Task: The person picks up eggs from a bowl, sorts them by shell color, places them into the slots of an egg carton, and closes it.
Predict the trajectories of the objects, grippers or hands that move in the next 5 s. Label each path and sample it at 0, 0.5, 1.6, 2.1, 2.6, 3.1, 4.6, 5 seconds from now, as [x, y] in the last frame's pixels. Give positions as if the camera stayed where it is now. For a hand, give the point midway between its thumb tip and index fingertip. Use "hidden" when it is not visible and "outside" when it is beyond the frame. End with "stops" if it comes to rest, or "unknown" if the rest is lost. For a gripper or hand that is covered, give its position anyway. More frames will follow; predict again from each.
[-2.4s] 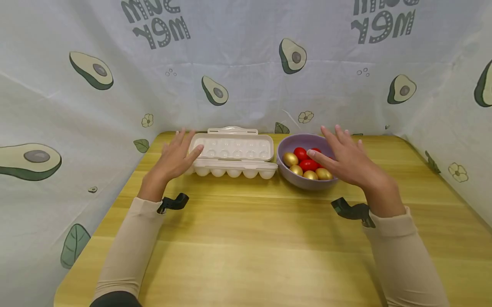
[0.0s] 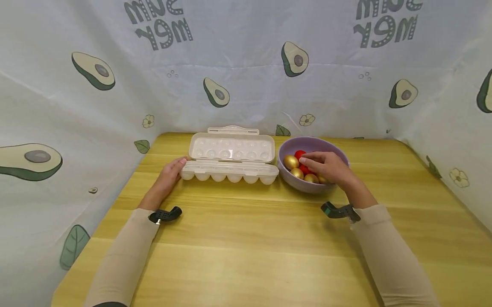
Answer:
left hand: [193, 160] [193, 160] [193, 166] [193, 167] [193, 169] [195, 171] unknown
right hand: [311, 160] [312, 161] [310, 167] [316, 168] [326, 175] [321, 180] [317, 179] [314, 177]

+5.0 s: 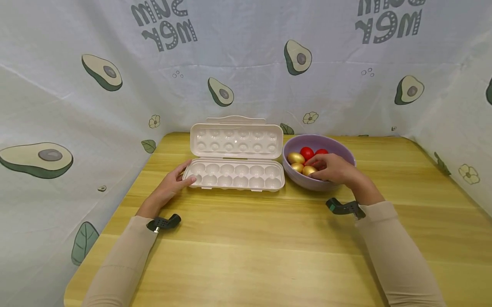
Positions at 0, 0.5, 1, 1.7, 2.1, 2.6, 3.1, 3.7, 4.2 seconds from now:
golden egg: [310, 171] [309, 169] [309, 166] [310, 160] [306, 156] [302, 154] [298, 153] [292, 153] [284, 154]
right hand: [319, 173] [318, 168] [318, 165] [319, 160] [317, 155] [312, 153] [308, 150] [302, 151] [294, 153]

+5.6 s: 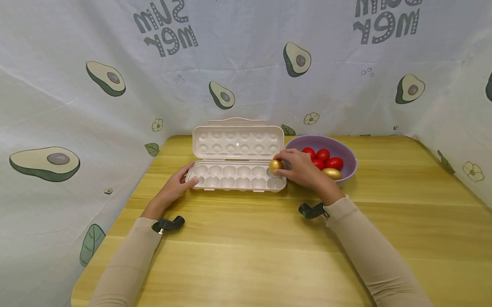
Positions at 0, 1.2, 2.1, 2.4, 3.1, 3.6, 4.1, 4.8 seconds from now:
right hand: [284, 169] [284, 170] [284, 172] [284, 172] [283, 172] [283, 171] [283, 169] [298, 155]

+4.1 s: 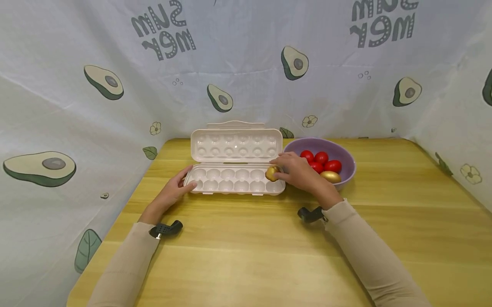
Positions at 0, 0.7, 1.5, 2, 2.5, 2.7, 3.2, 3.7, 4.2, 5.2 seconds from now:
right hand: [282, 171] [297, 158] [306, 159] [309, 161] [313, 167] [313, 169] [313, 173] [312, 176] stops

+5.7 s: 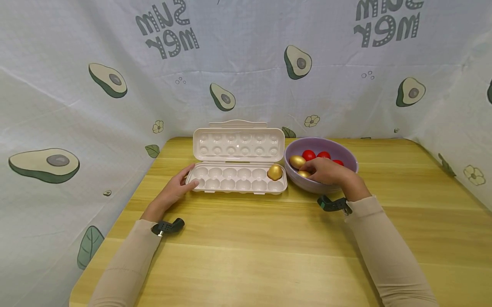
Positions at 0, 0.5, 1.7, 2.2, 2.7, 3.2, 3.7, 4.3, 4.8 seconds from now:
golden egg: [304, 175] [303, 174] [301, 165] [298, 160] [296, 156] [294, 155] [292, 154] [289, 154] [284, 157]
right hand: [313, 176] [313, 176] [310, 168] [306, 161] [304, 157] [302, 155] [299, 154] [297, 156] [291, 158]

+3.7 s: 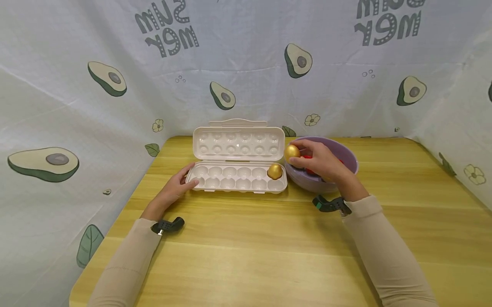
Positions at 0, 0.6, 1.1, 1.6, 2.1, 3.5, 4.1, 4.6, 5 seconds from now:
golden egg: [292, 153] [289, 153] [284, 156] [279, 156] [273, 155] [262, 163] [260, 168] stops
right hand: [299, 153] [297, 155] [291, 157] [288, 157] [281, 155] [270, 164] [269, 170] stops

